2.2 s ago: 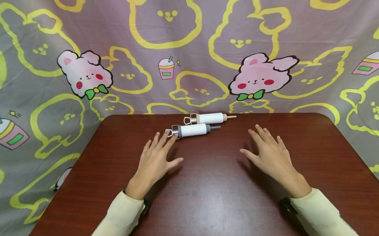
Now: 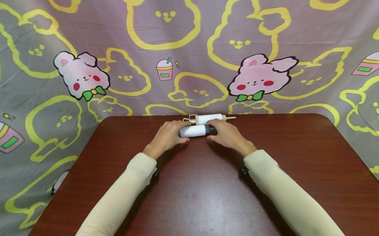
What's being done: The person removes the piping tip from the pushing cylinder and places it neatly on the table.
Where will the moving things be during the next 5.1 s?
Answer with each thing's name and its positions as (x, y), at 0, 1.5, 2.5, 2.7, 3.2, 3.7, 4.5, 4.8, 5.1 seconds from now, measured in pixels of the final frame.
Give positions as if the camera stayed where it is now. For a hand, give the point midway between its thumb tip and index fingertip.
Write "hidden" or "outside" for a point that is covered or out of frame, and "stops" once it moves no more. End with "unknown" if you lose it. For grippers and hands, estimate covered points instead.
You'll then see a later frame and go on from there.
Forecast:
white piping cylinder with grey plunger cap: (192, 131) (193, 136) (195, 138) (196, 139) (197, 139) stops
grey piping tip with screw collar: (210, 130) (209, 135) (213, 137) (215, 138) (218, 137) (219, 136) stops
left hand: (190, 132) (191, 136) (194, 139) (195, 140) stops
right hand: (207, 130) (207, 135) (210, 137) (212, 138) (215, 138) stops

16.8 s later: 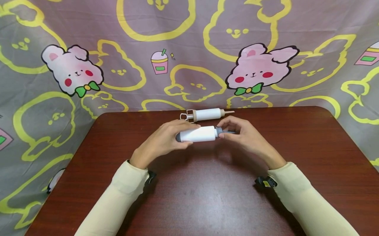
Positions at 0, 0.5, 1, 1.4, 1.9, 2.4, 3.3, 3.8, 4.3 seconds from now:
white piping cylinder with grey plunger cap: (196, 134) (196, 134) (194, 133) (192, 132) (188, 132) (180, 131) (169, 130) stops
left hand: (195, 135) (194, 135) (192, 134) (190, 133) (186, 132) (179, 131) (167, 130) stops

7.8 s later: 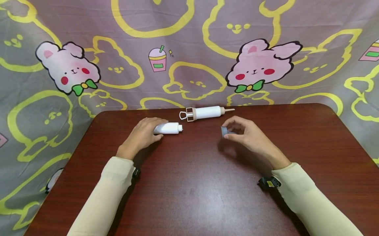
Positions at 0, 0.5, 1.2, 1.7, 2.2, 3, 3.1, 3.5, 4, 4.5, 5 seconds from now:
grey piping tip with screw collar: (225, 130) (225, 131) (222, 130) (221, 129) (221, 130) (220, 129) (220, 129) (218, 130) stops

